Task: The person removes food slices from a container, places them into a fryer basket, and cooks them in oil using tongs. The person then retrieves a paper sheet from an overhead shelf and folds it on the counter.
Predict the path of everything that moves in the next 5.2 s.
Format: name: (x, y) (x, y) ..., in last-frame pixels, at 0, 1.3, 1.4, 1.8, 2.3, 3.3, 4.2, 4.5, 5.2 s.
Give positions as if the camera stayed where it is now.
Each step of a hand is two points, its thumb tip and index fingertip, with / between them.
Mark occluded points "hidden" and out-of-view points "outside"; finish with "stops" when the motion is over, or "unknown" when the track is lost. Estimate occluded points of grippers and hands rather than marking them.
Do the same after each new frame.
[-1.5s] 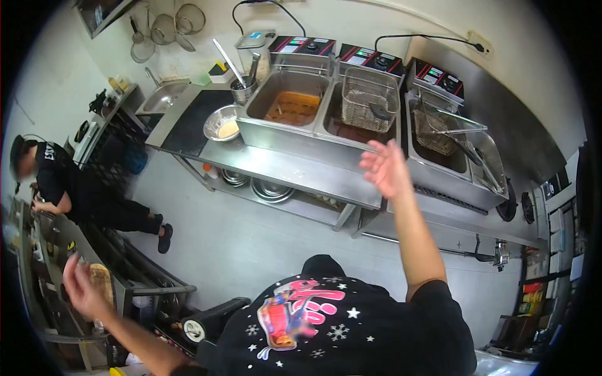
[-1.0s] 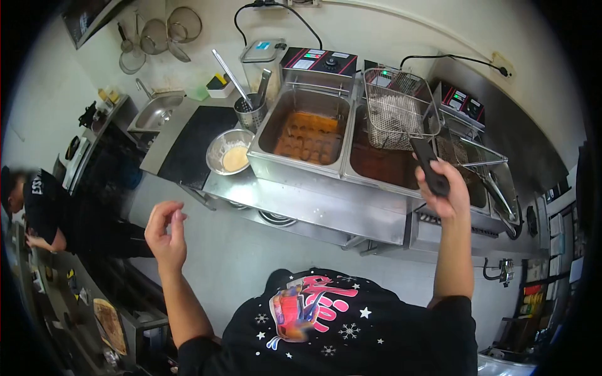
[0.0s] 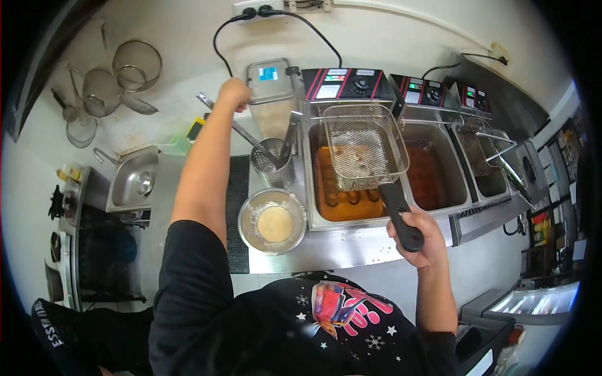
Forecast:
wire fryer basket with black handle: (364, 148) (344, 151) stops
clear container lid with blue label: (270, 80) (272, 67) (275, 66) (287, 60) (291, 40) (283, 41) (269, 79) stops
handful of round white food slices: hidden hidden hidden hidden hidden hidden (222, 156) (258, 159) (330, 167)
left hand: (247, 94)/(247, 100) (258, 58)/(254, 63) (265, 52)/(260, 57) (288, 40)/(281, 46) (281, 117)/(284, 120) (270, 77)/(270, 78) (214, 150)/(231, 140) (248, 146)/(270, 136) (319, 152)/(338, 141)
right hand: (409, 212)/(394, 207) (391, 227)/(381, 222) (388, 229)/(380, 224) (295, 82)/(309, 49) (290, 61)/(288, 52) (280, 64)/(277, 55) (237, 140)/(223, 137) (275, 167)/(262, 151) (324, 194)/(327, 171)

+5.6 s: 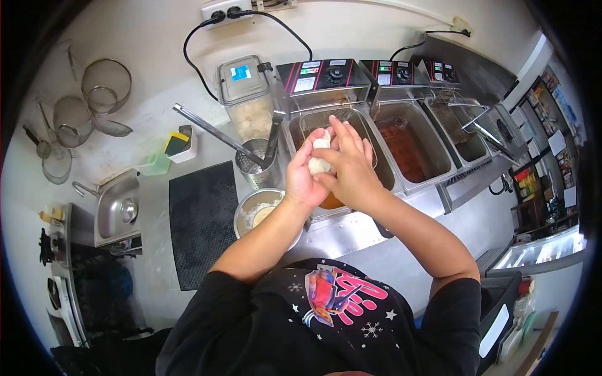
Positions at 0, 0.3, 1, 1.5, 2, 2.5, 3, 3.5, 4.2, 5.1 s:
handful of round white food slices: (320, 153) (313, 158) (322, 119) (300, 143) (281, 167) (249, 200) (254, 208) (265, 198) (288, 195) (285, 195)
left hand: (308, 141)/(321, 129) (301, 145)/(314, 136) (309, 111)/(316, 106) (319, 136)/(332, 131) (276, 144)/(283, 148) (244, 178)/(251, 183) (251, 195)/(254, 192) (250, 185)/(270, 175) (244, 175)/(292, 161) (236, 180)/(284, 161)
right hand: (323, 177)/(317, 154) (315, 180)/(311, 165) (325, 117)/(322, 112) (323, 149)/(320, 145) (349, 142)/(351, 128) (383, 216)/(378, 213) (399, 200)/(392, 197) (392, 187)/(387, 188) (433, 203)/(452, 167) (285, 211)/(281, 195)

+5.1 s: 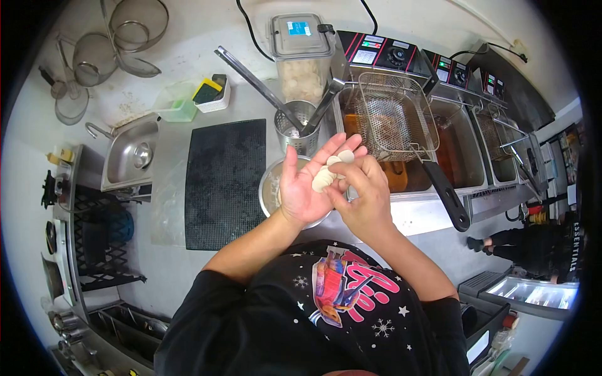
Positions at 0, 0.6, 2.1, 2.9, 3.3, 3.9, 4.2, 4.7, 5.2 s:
clear container lid with blue label: (301, 37) (301, 37) (301, 37) (301, 37) (299, 35) (298, 24) (293, 32) (201, 87) (164, 149)
handful of round white food slices: (332, 170) (328, 176) (324, 185) (387, 129) (395, 130) stops
left hand: (286, 143)/(344, 134) (297, 147)/(341, 135) (295, 153)/(337, 146) (430, 112)/(411, 111) (275, 29)/(266, 31) (278, 17)/(275, 26) (274, 30)/(269, 39) (166, 102)/(163, 100) (138, 167)/(139, 166)
right hand: (334, 190)/(336, 171) (328, 202)/(331, 181) (345, 195)/(346, 175) (476, 277)/(478, 260) (510, 252)/(511, 234) (364, 53)/(364, 49) (351, 42)/(355, 41) (297, 80)/(293, 74) (291, 90)/(294, 89)

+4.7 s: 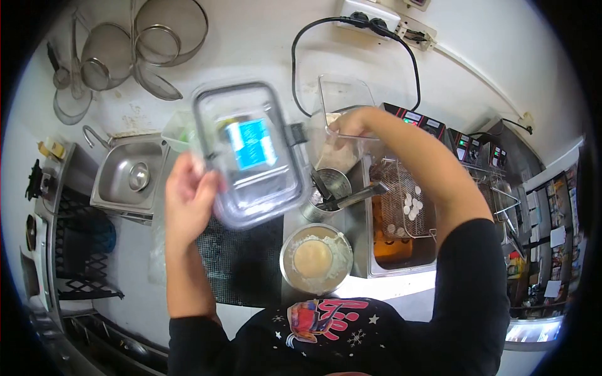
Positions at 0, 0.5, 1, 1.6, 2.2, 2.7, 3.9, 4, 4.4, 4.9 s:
clear container lid with blue label: (252, 153) (190, 211) (192, 214) (199, 211) (233, 212) (236, 211) (298, 201) (298, 205) (297, 212) (274, 208)
small handful of round white food slices: hidden hidden hidden (337, 127) (354, 101) (352, 98) (448, 187) (446, 186) (397, 201) (397, 201)
left hand: (215, 173)/(210, 167) (165, 236)/(163, 232) (165, 243)/(165, 235) (169, 244)/(168, 226) (194, 240)/(194, 226) (195, 240)/(196, 223) (258, 231)/(253, 211) (259, 237)/(254, 217) (257, 245)/(253, 228) (233, 243)/(230, 231)
right hand: (339, 151)/(331, 140) (328, 158)/(327, 153) (335, 160)/(330, 160) (341, 128)/(333, 126) (355, 94)/(349, 92) (353, 91)/(348, 89) (462, 183)/(453, 180) (460, 184)/(452, 180) (445, 182)/(439, 175) (447, 183)/(442, 182)

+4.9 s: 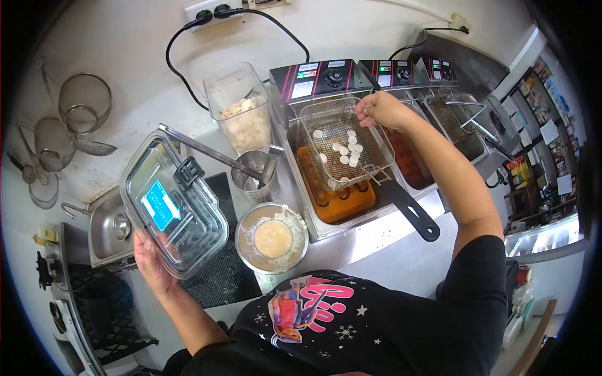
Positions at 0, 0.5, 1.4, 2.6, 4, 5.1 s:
wire fryer basket with black handle: (345, 144) (345, 144) (345, 144) (345, 144) (345, 144) (351, 167)
clear container lid with blue label: (174, 204) (172, 202) (181, 93) (234, 90) stops
left hand: (148, 240)/(148, 233) (147, 237)/(147, 230) (146, 113)/(142, 105) (206, 99)/(195, 99) (350, 247)/(344, 224) (413, 221)/(404, 211)
right hand: (364, 112)/(358, 114) (355, 107)/(351, 107) (333, 104)/(330, 109) (428, 215)/(427, 186) (512, 178)/(514, 165) (520, 148)/(520, 145)

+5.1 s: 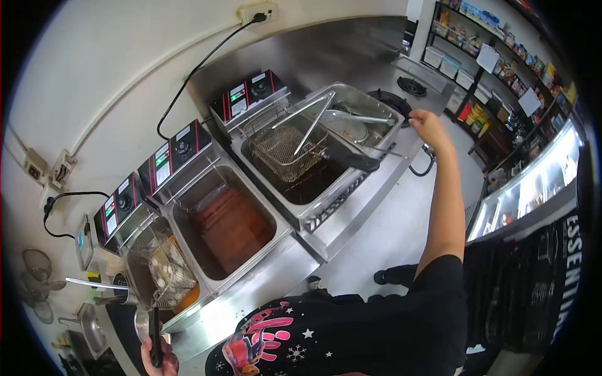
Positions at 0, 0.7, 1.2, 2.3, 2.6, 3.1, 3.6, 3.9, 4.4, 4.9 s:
wire fryer basket with black handle: (165, 273) (161, 265) (161, 266) (160, 284) (159, 283) (155, 281) (157, 280) (156, 281) (156, 283) (153, 288)
long metal tongs: (359, 118) (354, 118) (380, 92) (169, 280) (172, 272) (171, 262) (175, 274) (163, 257) (169, 272) (161, 261)
left hand: (143, 338)/(155, 325) (170, 336)/(178, 333) (169, 324)/(175, 320) (173, 345)/(174, 336) (176, 345)/(176, 334) (173, 340)/(173, 328) (177, 340)/(178, 326) (177, 340)/(178, 328) (176, 341)/(179, 330) (157, 356)/(164, 345)
right hand: (412, 121)/(412, 115) (379, 124)/(378, 115) (413, 102)/(407, 91) (177, 276)/(168, 267) (170, 256)/(172, 254) (168, 256)/(169, 254) (173, 261)/(172, 260) (167, 245)/(168, 243) (167, 260)/(167, 256) (156, 255)/(158, 252)

